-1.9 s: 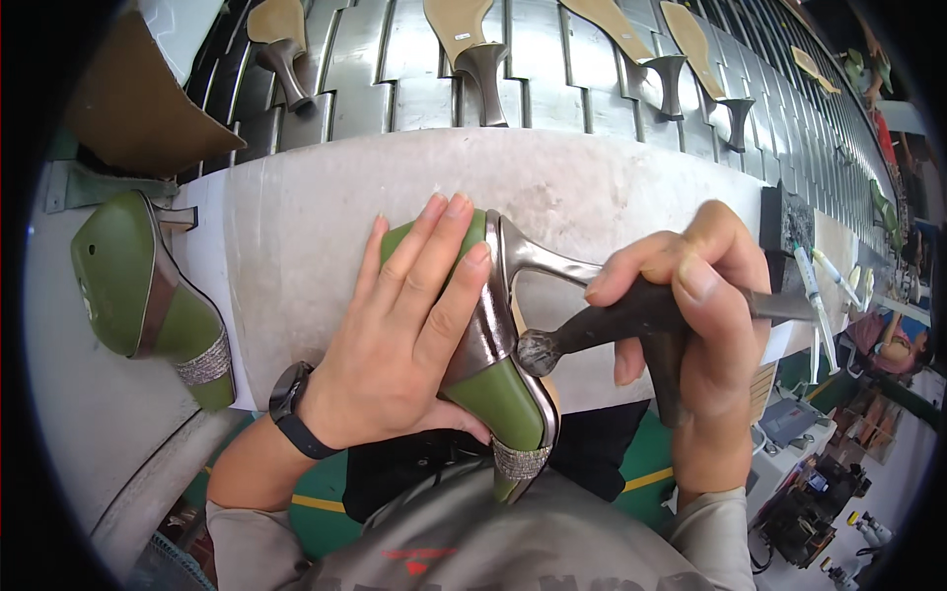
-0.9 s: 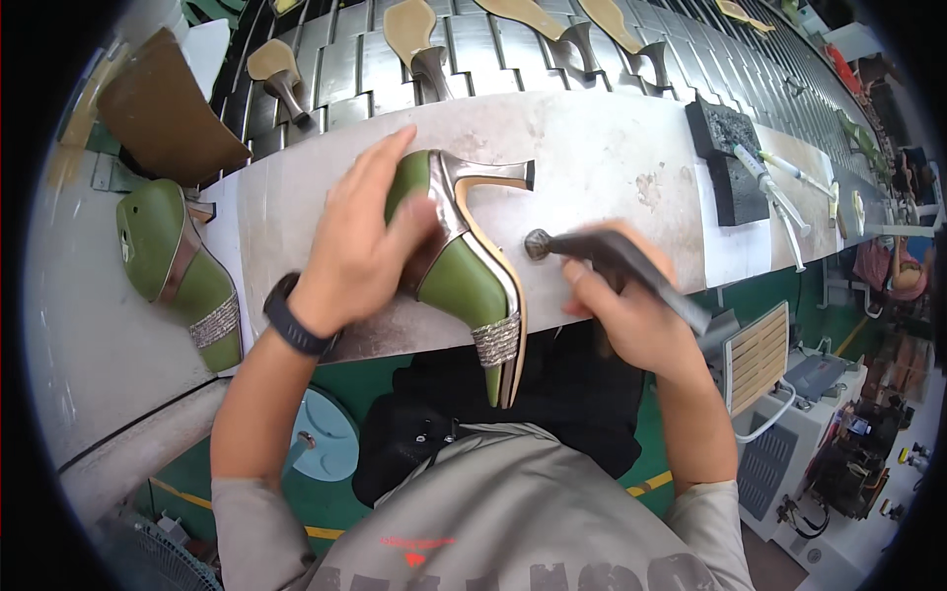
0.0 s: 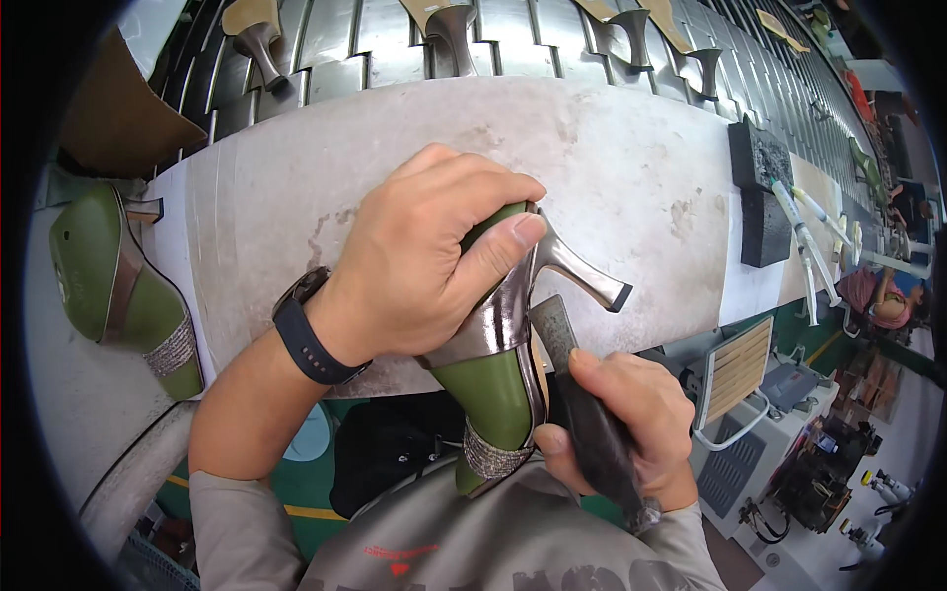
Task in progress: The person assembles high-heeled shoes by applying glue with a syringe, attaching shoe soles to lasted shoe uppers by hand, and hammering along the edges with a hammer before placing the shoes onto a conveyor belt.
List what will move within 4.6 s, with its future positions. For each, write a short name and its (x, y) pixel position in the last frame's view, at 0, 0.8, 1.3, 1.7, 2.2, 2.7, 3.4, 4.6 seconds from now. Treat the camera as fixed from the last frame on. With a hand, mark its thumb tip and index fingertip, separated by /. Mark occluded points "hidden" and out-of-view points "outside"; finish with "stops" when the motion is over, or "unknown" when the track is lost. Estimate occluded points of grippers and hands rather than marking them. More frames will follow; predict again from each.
green high-heeled shoe on last: (488, 347) (482, 352) (475, 351) (470, 355) (465, 360) (462, 365) (444, 409) (406, 389)
cobbler's hammer: (592, 428) (576, 442) (567, 447) (565, 451) (543, 465) (552, 466) (673, 233) (673, 233)
glue syringe: (802, 236) (802, 236) (802, 236) (802, 236) (802, 236) (802, 236) (802, 236) (488, 490)
left hand: (527, 223)/(528, 188) (511, 221)/(520, 187) (503, 224)/(513, 189) unknown
right hand: (535, 414)/(575, 345) (524, 416)/(554, 358) (530, 412)/(553, 361) (526, 416)/(547, 367) (523, 416)/(524, 378) (521, 428)/(538, 373) (684, 343)/(705, 305) outside/(478, 525)

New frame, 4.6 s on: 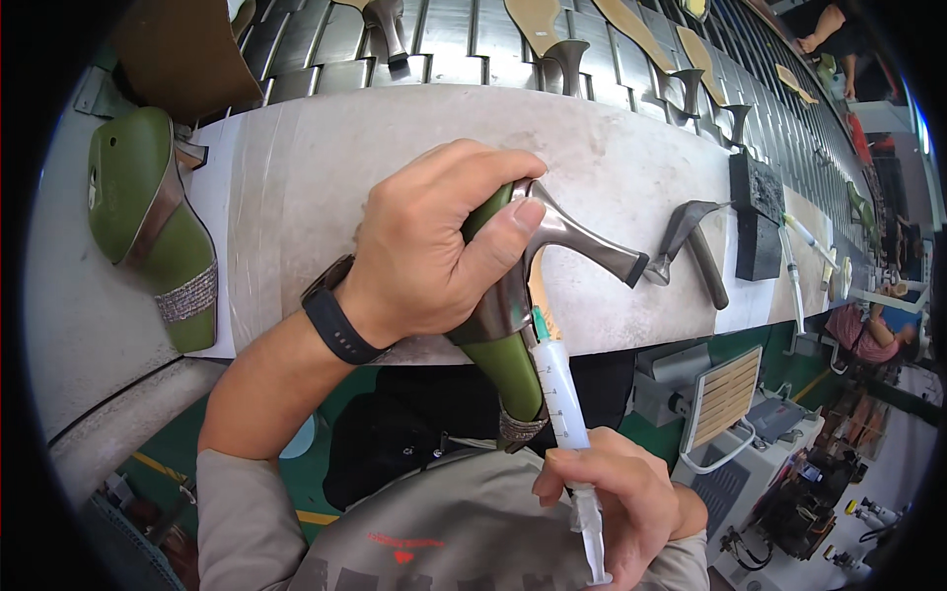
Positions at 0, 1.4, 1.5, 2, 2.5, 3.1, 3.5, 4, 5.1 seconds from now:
green high-heeled shoe on last: (500, 318) (493, 321) (491, 321) (509, 331) (489, 332) (505, 367) (493, 372) (509, 335) (266, 232)
green high-heeled shoe on last: (152, 222) (152, 222) (152, 222) (152, 222) (152, 222) (152, 222) (152, 222) (152, 222) (130, 312)
glue syringe: (565, 414) (562, 425) (560, 425) (816, 338) (785, 281) stops
left hand: (522, 199)/(530, 163) (516, 201)/(525, 162) (512, 200)/(523, 162) (500, 207)/(518, 169) (476, 205)/(493, 166) (536, 265)/(559, 205) (542, 272)/(564, 210) (506, 180)/(521, 152) unknown
right hand: outside/(557, 447) outside/(563, 469) outside/(561, 470) (849, 406)/(805, 307) (822, 333)/(773, 272) (531, 342)/(520, 318) (522, 350)/(519, 326) (530, 275)/(525, 259) (269, 397)/(263, 281)

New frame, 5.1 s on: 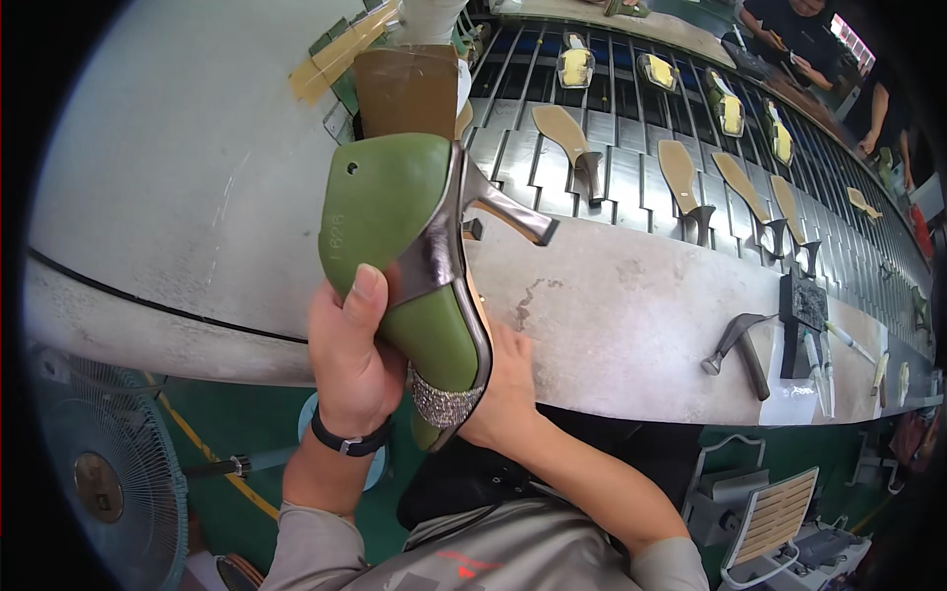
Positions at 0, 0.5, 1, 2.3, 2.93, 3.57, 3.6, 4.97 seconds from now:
green high-heeled shoe on last: (473, 281) (354, 297) stops
green high-heeled shoe on last: (414, 273) (477, 285) (484, 111) (504, 112) stops
lasted green shoe upper with yellow bottom: (780, 136) (780, 136) (780, 136) (777, 135) (815, 163) (518, 210) (516, 210) (581, 281)
tan sole with metallic heel: (790, 213) (790, 213) (790, 213) (793, 117) (849, 154) (658, 290) (658, 290) (663, 424)
left hand: (345, 262)/(393, 232) (428, 258)/(465, 240) (497, 79)/(487, 76) (564, 399)/(558, 346) (560, 364)/(571, 293) (536, 211)/(523, 182) (534, 202)/(525, 179) (557, 241)/(606, 201)
right hand: (430, 387)/(466, 308) (592, 381)/(606, 345) (684, 341)/(700, 325) (782, 140)/(797, 138) (838, 181)/(845, 188) (688, 277)/(704, 256) (696, 280)/(697, 260) (643, 451)/(634, 438)

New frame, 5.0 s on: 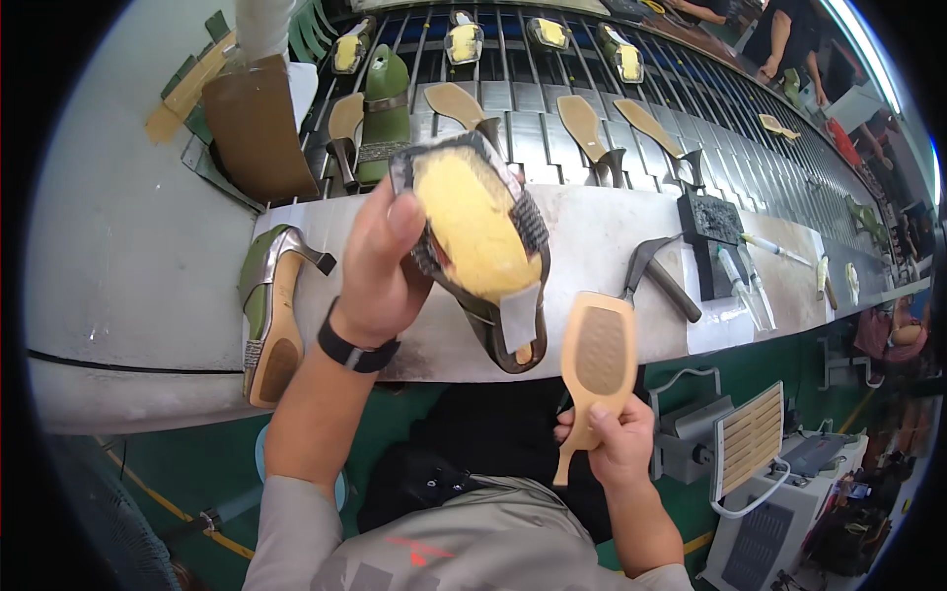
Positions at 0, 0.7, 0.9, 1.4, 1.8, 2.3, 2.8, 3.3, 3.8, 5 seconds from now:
lasted green shoe upper with yellow bottom: (476, 244) (443, 300) (465, 294) (464, 302) (456, 311) (477, 310) (448, 307) (457, 323) (480, 325) (423, 268)
tan sole with metallic heel: (598, 369) (532, 219) stops
left hand: (419, 196)/(477, 155) (418, 267)/(461, 189) (454, 263)/(471, 181) (485, 276)/(488, 203) (454, 296)/(472, 221) (487, 291)/(488, 212) (446, 286)/(440, 215) (457, 317)/(429, 227) (503, 328)/(449, 229) (397, 218)/(386, 186)
right hand: (586, 401)/(574, 391) (588, 262)/(593, 241) (553, 291)/(546, 255) (573, 342)/(564, 322) (557, 352)/(560, 341) (571, 356)/(577, 350) (538, 381)/(566, 319) (561, 344)/(577, 324) (566, 362)/(583, 356) (480, 257)/(498, 240)

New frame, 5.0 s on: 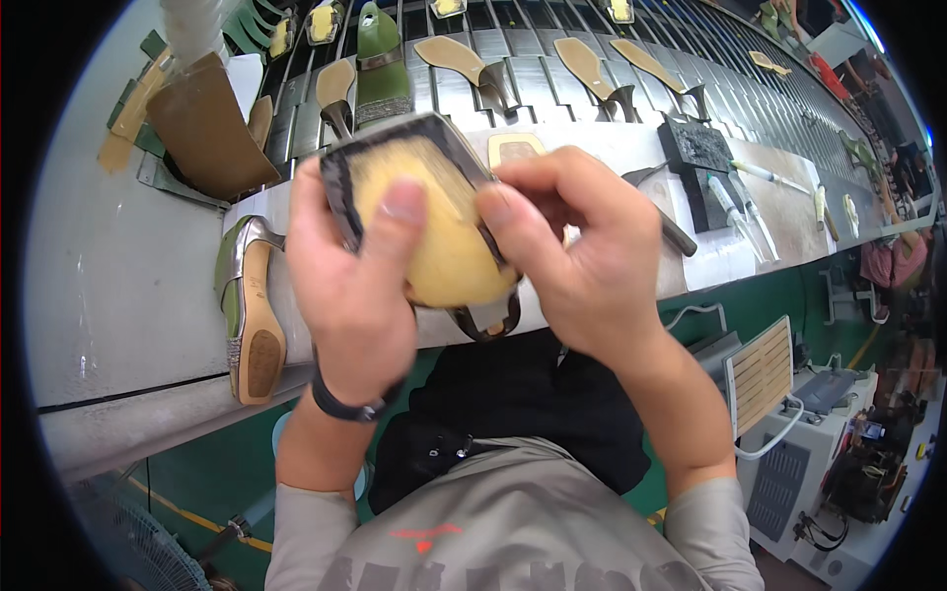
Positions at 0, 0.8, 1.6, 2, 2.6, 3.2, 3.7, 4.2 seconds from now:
lasted green shoe upper with yellow bottom: (429, 222) (403, 219) (390, 273) (393, 269) (388, 271) (420, 247) (420, 238) (393, 321)
tan sole with metallic heel: (516, 152) (556, 323) (462, 352) (420, 354) (406, 364) (498, 230) (478, 257) (392, 415)
left hand: (399, 175)/(380, 146) (321, 136)/(363, 90) (397, 403)/(451, 223) (423, 399)/(448, 231) (312, 302)/(450, 225) (393, 139)/(470, 84) (417, 255)/(465, 118) (342, 378)/(372, 340)
right hand: (486, 203)/(501, 183) (579, 353)/(559, 335) (478, 380)/(450, 370) (470, 378)/(438, 380) (469, 375)/(440, 391) (547, 185)/(495, 215) (559, 231)/(499, 252) (443, 427)/(444, 414)

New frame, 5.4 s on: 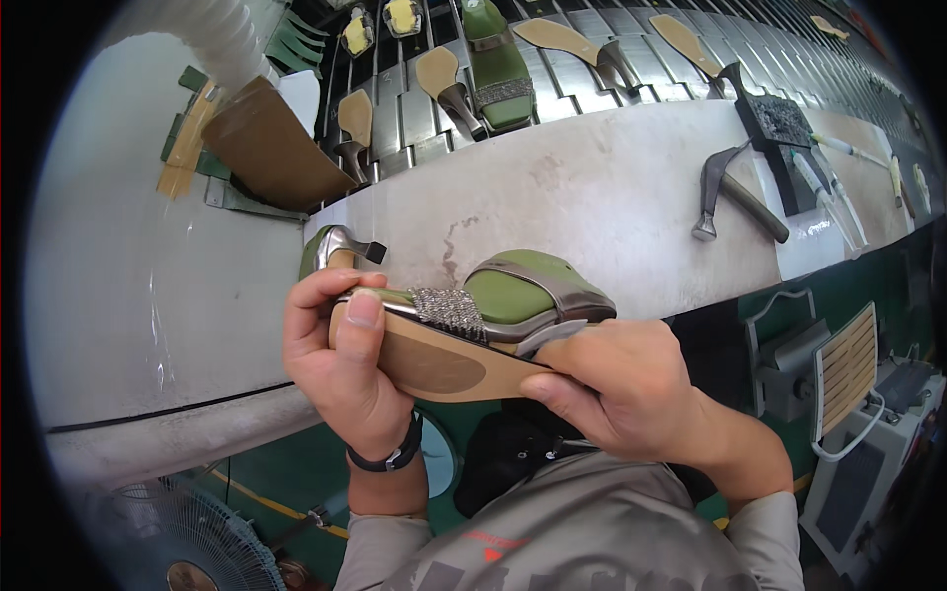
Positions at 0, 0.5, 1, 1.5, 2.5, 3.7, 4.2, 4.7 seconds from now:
lasted green shoe upper with yellow bottom: (496, 300) (504, 295) (589, 276) (567, 283) (515, 278) (554, 279) (564, 280) (561, 280)
tan sole with metallic heel: (451, 365) (451, 359) (606, 341) (586, 289) (538, 299) (587, 269) stops
left hand: (365, 295)/(349, 269) (344, 295)/(336, 266) (483, 282)/(527, 144) (445, 170)/(524, 176) (419, 223)/(564, 211) (531, 133)/(578, 153) (527, 123)/(577, 150) (526, 122)/(574, 149)
right hand: (528, 376)/(558, 364) (528, 362)/(552, 347) (615, 339)/(645, 184) (669, 344)/(682, 289) (552, 292)/(547, 247) (560, 227)/(600, 240) (558, 224)/(593, 232) (572, 239)/(628, 242)

